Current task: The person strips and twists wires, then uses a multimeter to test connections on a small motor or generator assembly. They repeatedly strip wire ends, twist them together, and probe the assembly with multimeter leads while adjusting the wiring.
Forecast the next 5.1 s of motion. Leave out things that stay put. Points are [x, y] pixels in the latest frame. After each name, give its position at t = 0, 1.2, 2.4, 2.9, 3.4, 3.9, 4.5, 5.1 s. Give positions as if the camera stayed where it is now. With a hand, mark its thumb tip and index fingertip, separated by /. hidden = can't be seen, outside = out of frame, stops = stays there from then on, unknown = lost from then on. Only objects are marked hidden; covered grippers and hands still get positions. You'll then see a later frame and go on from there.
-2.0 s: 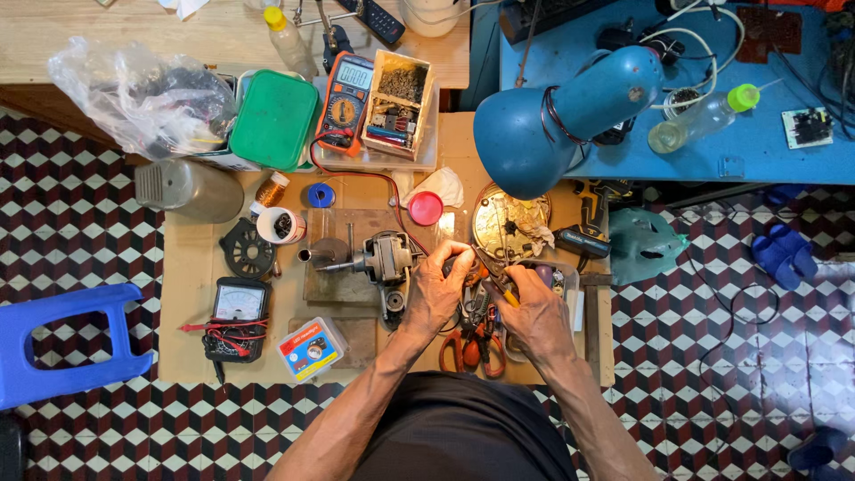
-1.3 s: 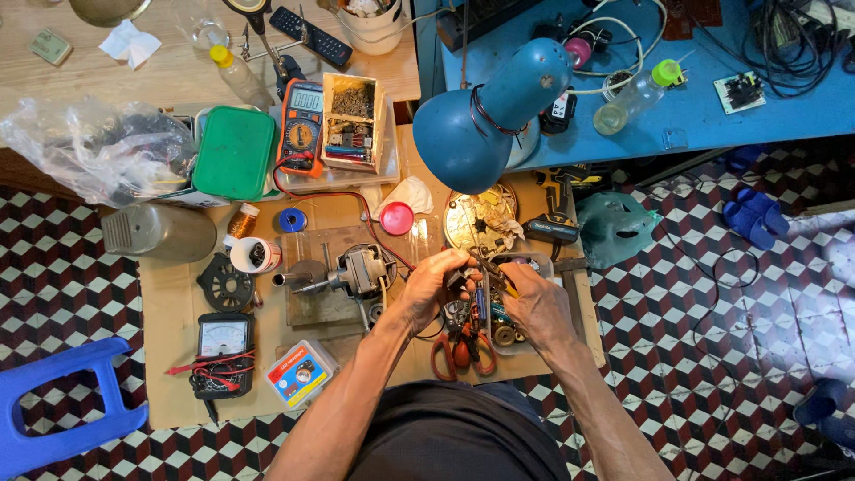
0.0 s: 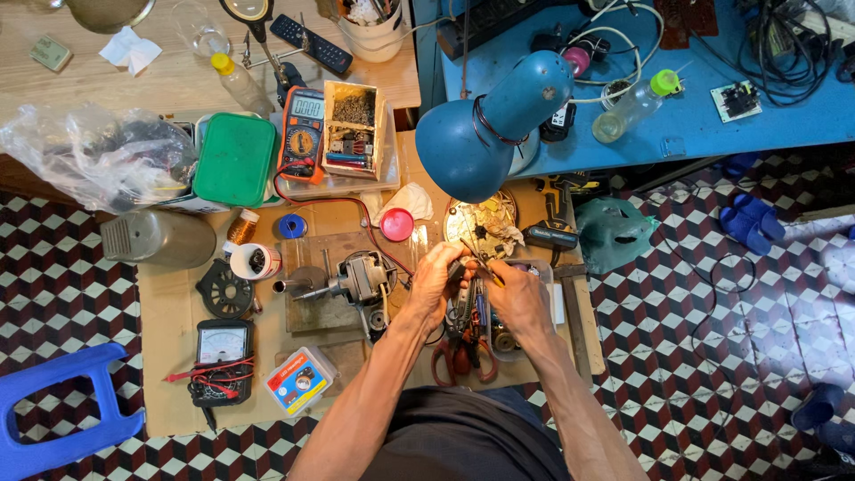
yellow-handled wire stripper: [488, 269] [507, 240] [490, 274] [495, 273] stops
left hand: [457, 247]/[463, 251] [468, 275]/[468, 267] [457, 257]/[459, 254] [469, 247]/[466, 245] [469, 246]/[470, 245] [458, 247]/[462, 246] stops
right hand: [481, 274]/[483, 277] [478, 260]/[481, 251] [481, 292]/[499, 265] [497, 288]/[514, 259] [483, 285]/[504, 267] [480, 286]/[498, 259] [480, 288]/[496, 268] [481, 282]/[501, 282]

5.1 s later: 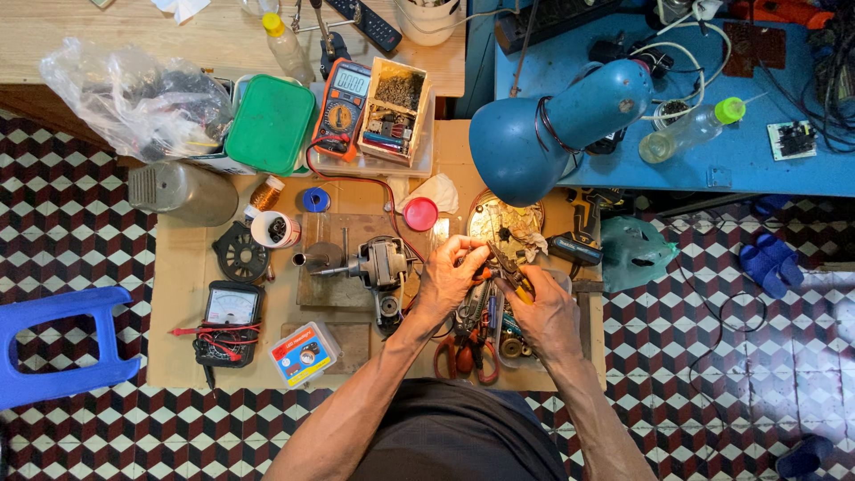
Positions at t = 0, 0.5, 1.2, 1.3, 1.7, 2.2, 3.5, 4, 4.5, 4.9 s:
yellow-handled wire stripper: [514, 275] [517, 275] [519, 290] [520, 290] [507, 270] [514, 248] [523, 336] stops
small black capacitor: hidden [474, 274] [468, 287] [472, 286] [474, 271] [469, 271] [500, 316] [410, 362] [366, 330] [389, 325]
left hand: [484, 250]/[485, 248] [484, 251]/[486, 250] [477, 264]/[487, 268] [478, 263]/[488, 269] [481, 248]/[488, 248] [477, 249]/[488, 244] [511, 294]/[517, 295] [425, 355]/[422, 350] [382, 324]/[384, 316] [403, 302]/[404, 301]
right hand: [498, 285]/[517, 288] [511, 288]/[522, 278] [506, 298]/[515, 283] [508, 297]/[515, 283] [501, 277]/[503, 272] [505, 257]/[505, 270] [533, 292]/[527, 285] [513, 286]/[506, 291] [423, 307]/[412, 306] [432, 308]/[420, 309]

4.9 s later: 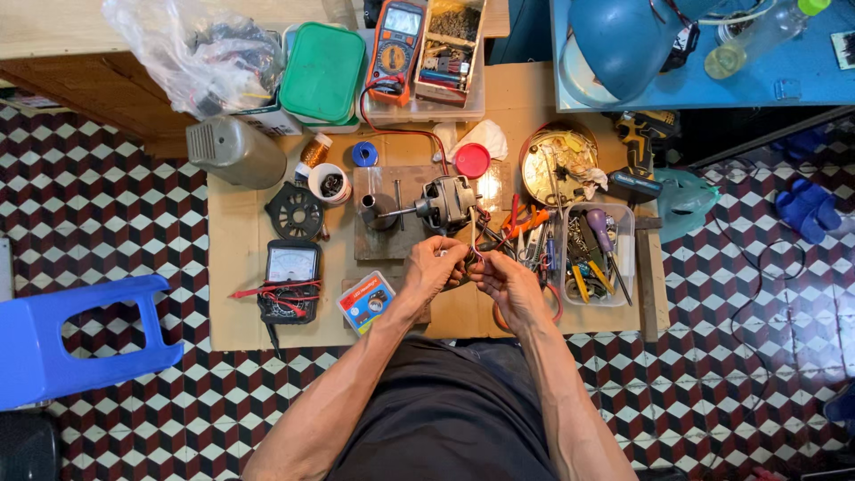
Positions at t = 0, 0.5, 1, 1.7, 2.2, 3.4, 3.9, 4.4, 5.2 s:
small black capacitor: [452, 271] [450, 277] [453, 275] [446, 273] [439, 266] [444, 288] hidden hidden [399, 242]
left hand: [465, 246]/[464, 248] [455, 256]/[456, 252] [466, 255]/[461, 248] [461, 253]/[460, 247] [457, 243]/[456, 237] [474, 266]/[467, 272] [430, 244]/[430, 252] [426, 247]/[427, 223] [402, 65]/[391, 69]
right hand: [495, 251]/[481, 254] [493, 254]/[487, 250] [500, 259]/[497, 251] [497, 253]/[493, 245] [485, 247]/[485, 237] [480, 250]/[483, 237] [497, 249]/[502, 237] [484, 260]/[490, 244] [477, 213]/[476, 214]

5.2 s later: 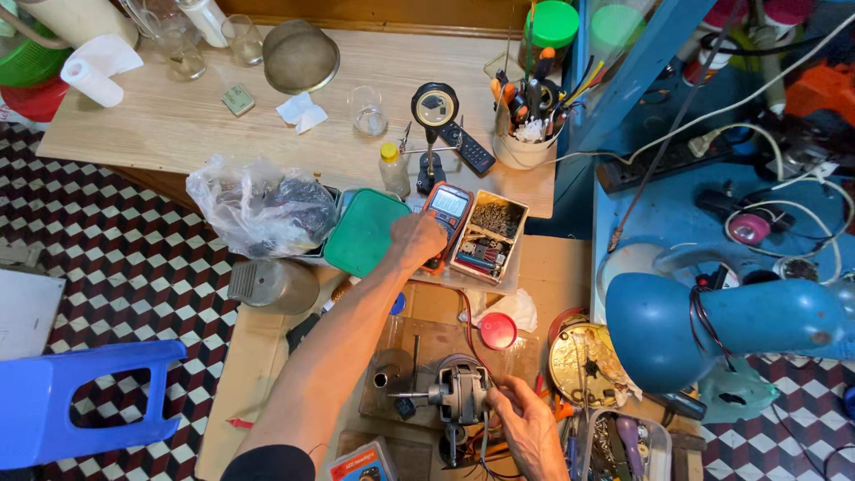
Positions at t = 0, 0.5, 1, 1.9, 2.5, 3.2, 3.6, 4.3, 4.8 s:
red multimeter probe with lead: [541, 385] [475, 337] [539, 394] [539, 394] [496, 305] [605, 363] [580, 420] outside [537, 474]
black multimeter probe with lead: hidden hidden hidden hidden [476, 288] [582, 374] [577, 465] outside outside
left hand: [442, 226]/[431, 225] [439, 227]/[435, 245] [425, 281]/[411, 259] [443, 272]/[432, 258] [432, 243]/[451, 242] [429, 300]/[417, 287] [629, 466]/[644, 464] [590, 464]/[572, 477] outside
right hand: [491, 393]/[492, 387] [479, 322]/[472, 320] [449, 234]/[457, 229] [461, 237]/[462, 236] [461, 319]/[467, 317] [603, 410]/[578, 392] outside/[680, 466] outside outside

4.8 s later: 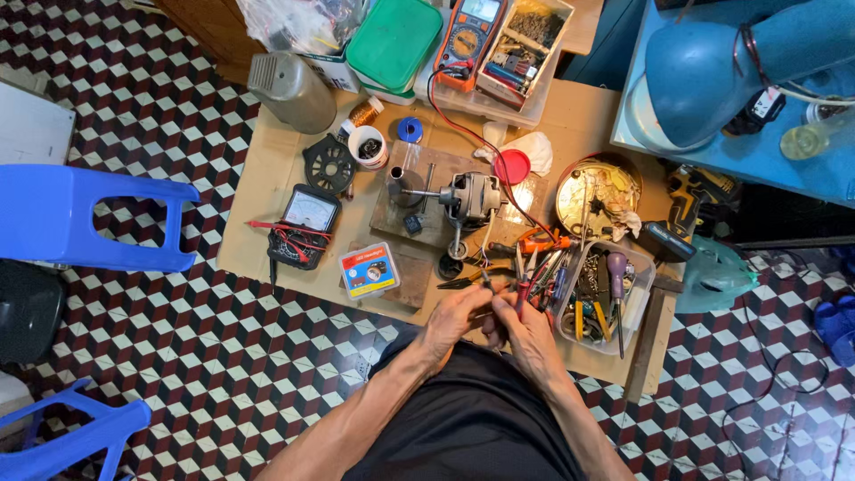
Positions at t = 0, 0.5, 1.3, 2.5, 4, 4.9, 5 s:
red multimeter probe with lead: [521, 301] [524, 287] [527, 279] [526, 285] [503, 304] [494, 311] [493, 311]
black multimeter probe with lead: [486, 307] [439, 303] [461, 296] [457, 301] [467, 301] [454, 302] [451, 302]
left hand: [483, 295]/[499, 292] [447, 274]/[461, 271] [462, 268]/[471, 262] [459, 272]/[465, 269] [479, 274]/[486, 272] [466, 270]/[473, 267] [464, 270]/[471, 268]
right hand: [499, 299]/[487, 313] [534, 278]/[521, 280] [524, 280]/[521, 266] [528, 276]/[516, 265] [512, 283]/[506, 268] [502, 288]/[493, 274] [501, 289]/[491, 277]

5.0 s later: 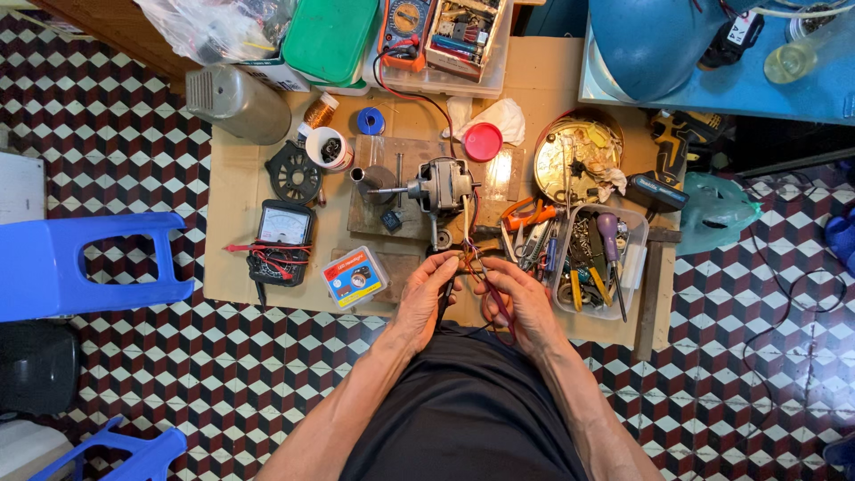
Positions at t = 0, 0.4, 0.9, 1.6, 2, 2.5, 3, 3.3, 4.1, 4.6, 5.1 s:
red multimeter probe with lead: [493, 293] [496, 287] [492, 278] [493, 278] [493, 280] [492, 278] [496, 269] [504, 276] [481, 289] stops
black multimeter probe with lead: [445, 295] [438, 295] [435, 295] [434, 295] [439, 295] [440, 287] [435, 280] [441, 294] stops
left hand: [452, 262]/[459, 257] [443, 262]/[449, 257] [440, 263]/[445, 259] [438, 263]/[443, 259] [443, 263]/[449, 259] [442, 256]/[447, 253] [437, 256]/[442, 251] [446, 260]/[449, 255] stops
right hand: [494, 274]/[483, 262] [494, 271]/[479, 262] [484, 265]/[471, 260] [487, 264]/[473, 262] [489, 267]/[475, 260] [486, 262]/[471, 258] [493, 258]/[478, 250] [499, 263]/[485, 254] [474, 271]/[466, 252] stops

